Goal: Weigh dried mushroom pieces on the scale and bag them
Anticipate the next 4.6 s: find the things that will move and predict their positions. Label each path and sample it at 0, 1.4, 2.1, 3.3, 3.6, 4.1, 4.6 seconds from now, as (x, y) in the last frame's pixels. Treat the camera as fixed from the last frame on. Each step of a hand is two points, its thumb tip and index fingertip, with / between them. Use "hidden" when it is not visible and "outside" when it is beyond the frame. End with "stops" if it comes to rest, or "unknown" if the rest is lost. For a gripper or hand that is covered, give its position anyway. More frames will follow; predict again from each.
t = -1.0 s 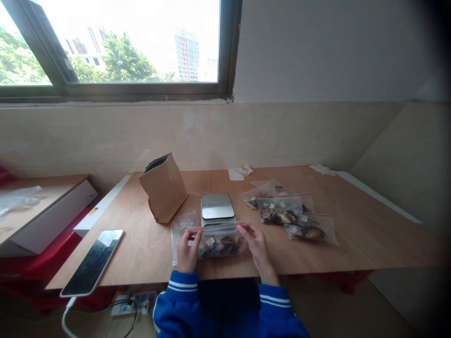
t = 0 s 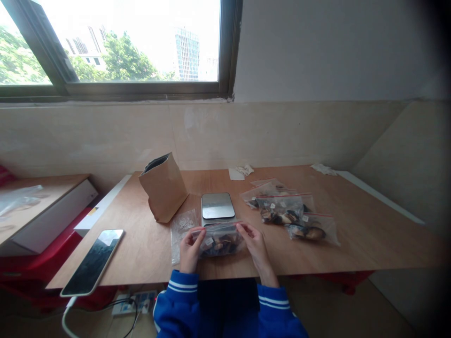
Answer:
left hand: (205, 232)/(204, 230) (208, 234)/(207, 232) (210, 234)/(209, 232) (214, 237)/(213, 235) (213, 235)/(212, 234) (211, 231)/(210, 234) (211, 221)/(214, 224)
right hand: (238, 226)/(234, 224) (232, 229)/(228, 228) (233, 230)/(231, 226) (226, 234)/(225, 232) (224, 235)/(221, 234) (215, 231)/(215, 231) (224, 221)/(221, 225)

